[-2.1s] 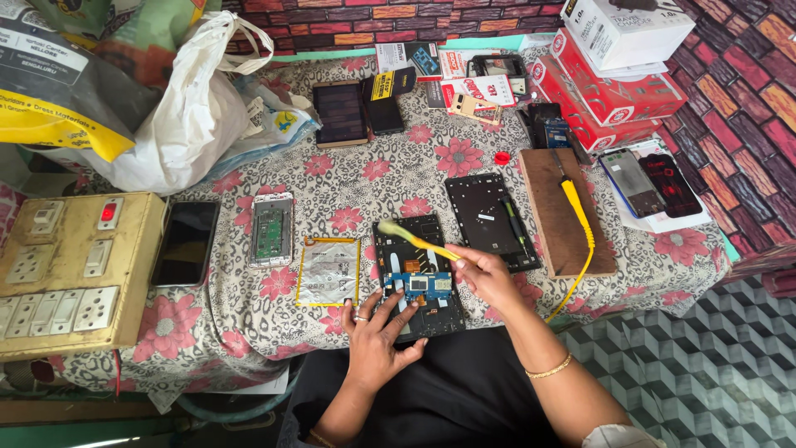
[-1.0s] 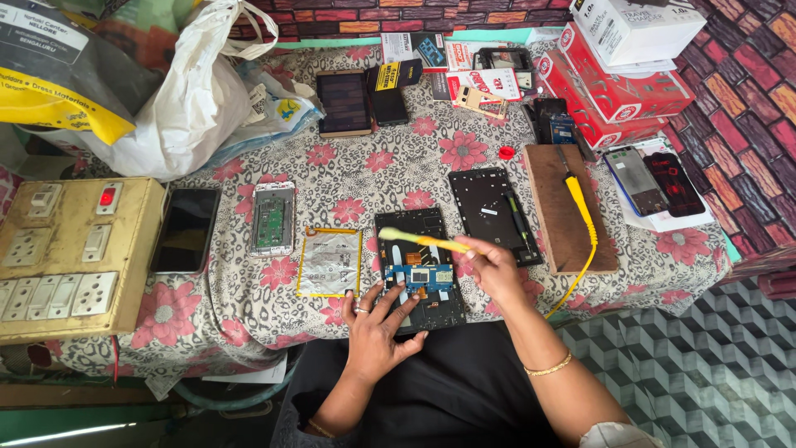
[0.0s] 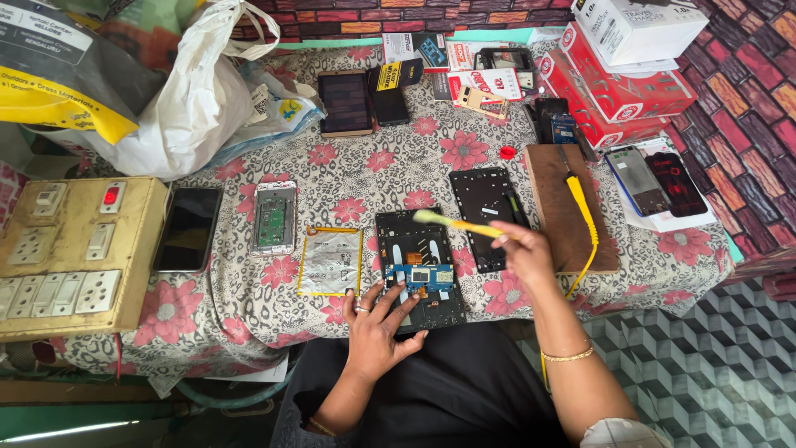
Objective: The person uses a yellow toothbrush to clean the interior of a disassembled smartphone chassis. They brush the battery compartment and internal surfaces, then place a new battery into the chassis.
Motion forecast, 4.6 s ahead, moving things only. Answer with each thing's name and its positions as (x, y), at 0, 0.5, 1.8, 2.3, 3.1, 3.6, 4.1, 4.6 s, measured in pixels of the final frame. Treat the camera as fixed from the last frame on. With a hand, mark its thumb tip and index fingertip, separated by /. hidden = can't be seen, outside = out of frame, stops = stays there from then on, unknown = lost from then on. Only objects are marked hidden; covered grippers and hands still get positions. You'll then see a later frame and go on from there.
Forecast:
yellow toothbrush: (468, 227) (462, 229) (478, 248) (485, 229) (500, 241) (513, 236) (484, 242) (467, 240)
right hand: (500, 237)/(492, 225) (499, 239)/(492, 226) (508, 245)/(508, 233) (507, 242)/(509, 229) (529, 248)/(530, 236) (537, 241)/(536, 230) (510, 243)/(507, 232) (496, 244)/(494, 234)

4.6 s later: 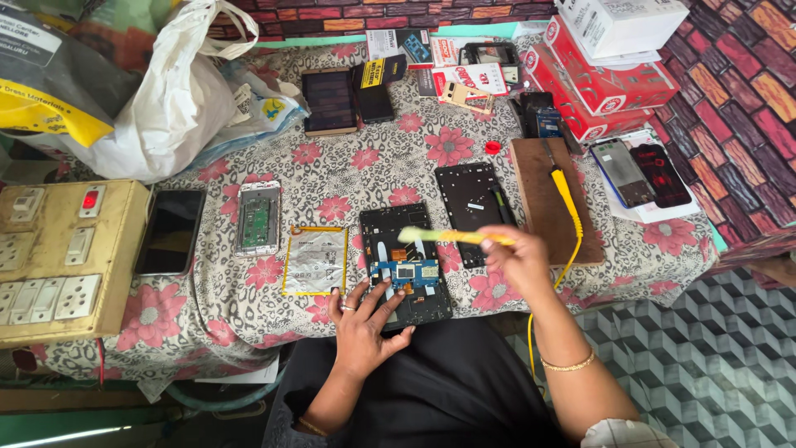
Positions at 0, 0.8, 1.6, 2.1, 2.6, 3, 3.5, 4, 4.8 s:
yellow toothbrush: (456, 236) (485, 226) (471, 246) (474, 225) (469, 225) (470, 212) (459, 219) (445, 223) (418, 227)
right hand: (485, 239)/(483, 230) (507, 230)/(503, 225) (499, 237)/(493, 234) (500, 228)/(497, 220) (496, 228)/(494, 220) (494, 226)/(492, 216) (480, 234)/(480, 221) (469, 248)/(462, 226) (455, 254)/(446, 229)

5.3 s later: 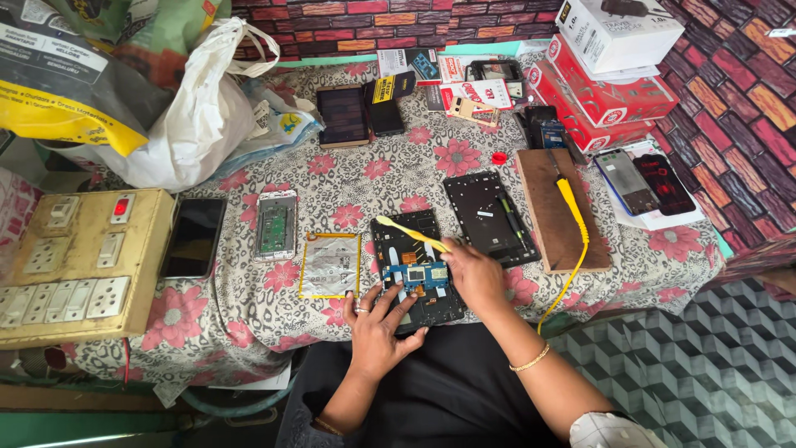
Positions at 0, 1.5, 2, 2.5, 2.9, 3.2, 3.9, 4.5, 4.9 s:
yellow toothbrush: (419, 236) (434, 239) (450, 230) (458, 240) (479, 238) (487, 258) (517, 288) (507, 287) (501, 278)
right hand: (447, 257)/(444, 237) (462, 250)/(463, 239) (473, 246)/(473, 235) (486, 248)/(487, 237) (502, 247)/(504, 238) (517, 266)/(513, 257) (545, 278)/(538, 273) (540, 280)/(531, 276) (535, 276)/(526, 271)

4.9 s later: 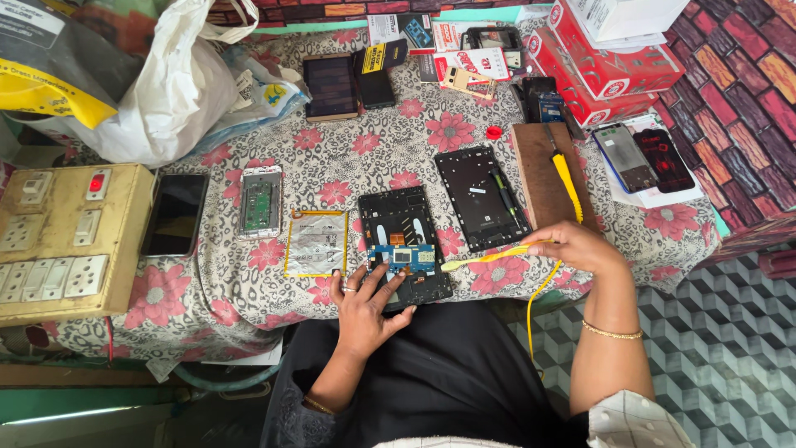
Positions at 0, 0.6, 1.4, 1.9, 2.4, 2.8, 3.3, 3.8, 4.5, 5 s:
yellow toothbrush: (495, 255) (493, 259) (493, 260) (494, 259) (501, 232) (492, 249) (499, 233) (483, 272) (466, 273) (451, 276)
right hand: (530, 253)/(521, 248) (529, 255)/(520, 250) (528, 254)/(519, 247) (527, 251)/(518, 243) (535, 236)/(530, 226) (525, 243)/(517, 234) (529, 237)/(523, 229) (510, 258)/(502, 254) (496, 260)/(490, 258) (490, 260)/(489, 261)

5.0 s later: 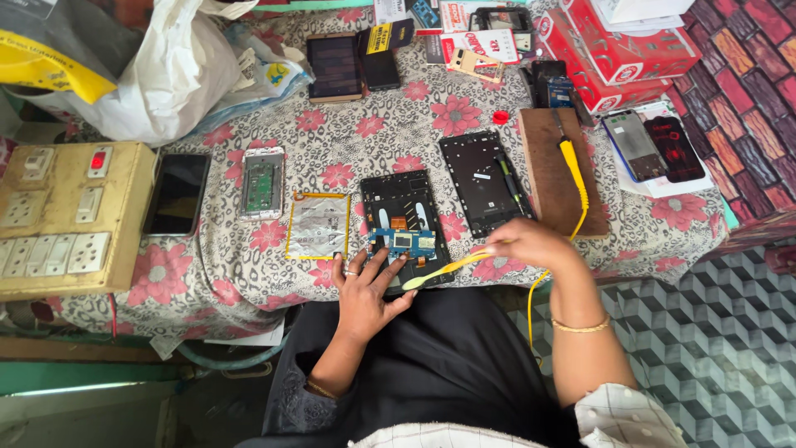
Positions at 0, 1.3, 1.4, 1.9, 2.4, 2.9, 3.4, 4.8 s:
yellow toothbrush: (453, 266) (433, 261) (440, 239) (442, 265) (447, 259) (444, 250) (454, 279) (441, 271)
left hand: (414, 292)/(403, 258) (398, 275)/(391, 246) (397, 278)/(389, 244) (397, 280)/(382, 238) (398, 278)/(380, 237) (394, 280)/(381, 237) (396, 281)/(379, 237) (402, 284)/(379, 238)
right hand: (492, 251)/(492, 252) (466, 248)/(462, 247) (468, 239)/(463, 237) (476, 246)/(471, 250) (485, 243)/(482, 249) (483, 251)/(488, 259) (473, 262)/(476, 267) (473, 261)/(478, 271)

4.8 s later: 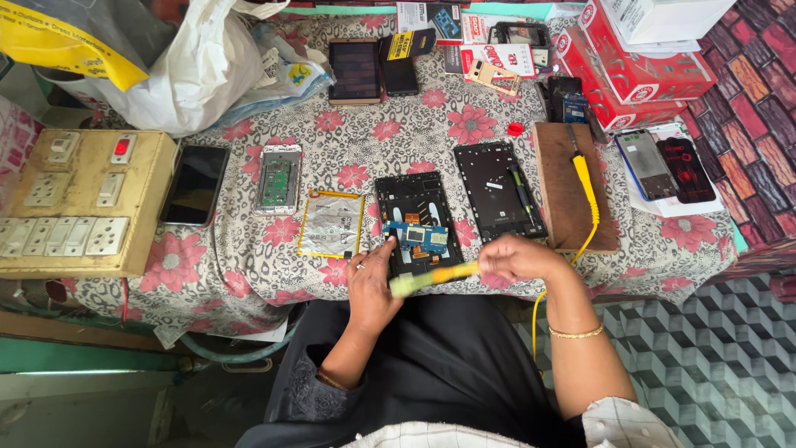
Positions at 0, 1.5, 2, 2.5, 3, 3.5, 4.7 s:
yellow toothbrush: (448, 274) (493, 255) (485, 263) (494, 267) (505, 287) (499, 272) (455, 282)
right hand: (480, 265)/(485, 275) (533, 255)/(520, 259) (515, 268)/(493, 254) (526, 279)/(493, 260) (514, 289)/(493, 271) (517, 291)/(499, 271) (480, 307)/(457, 276)

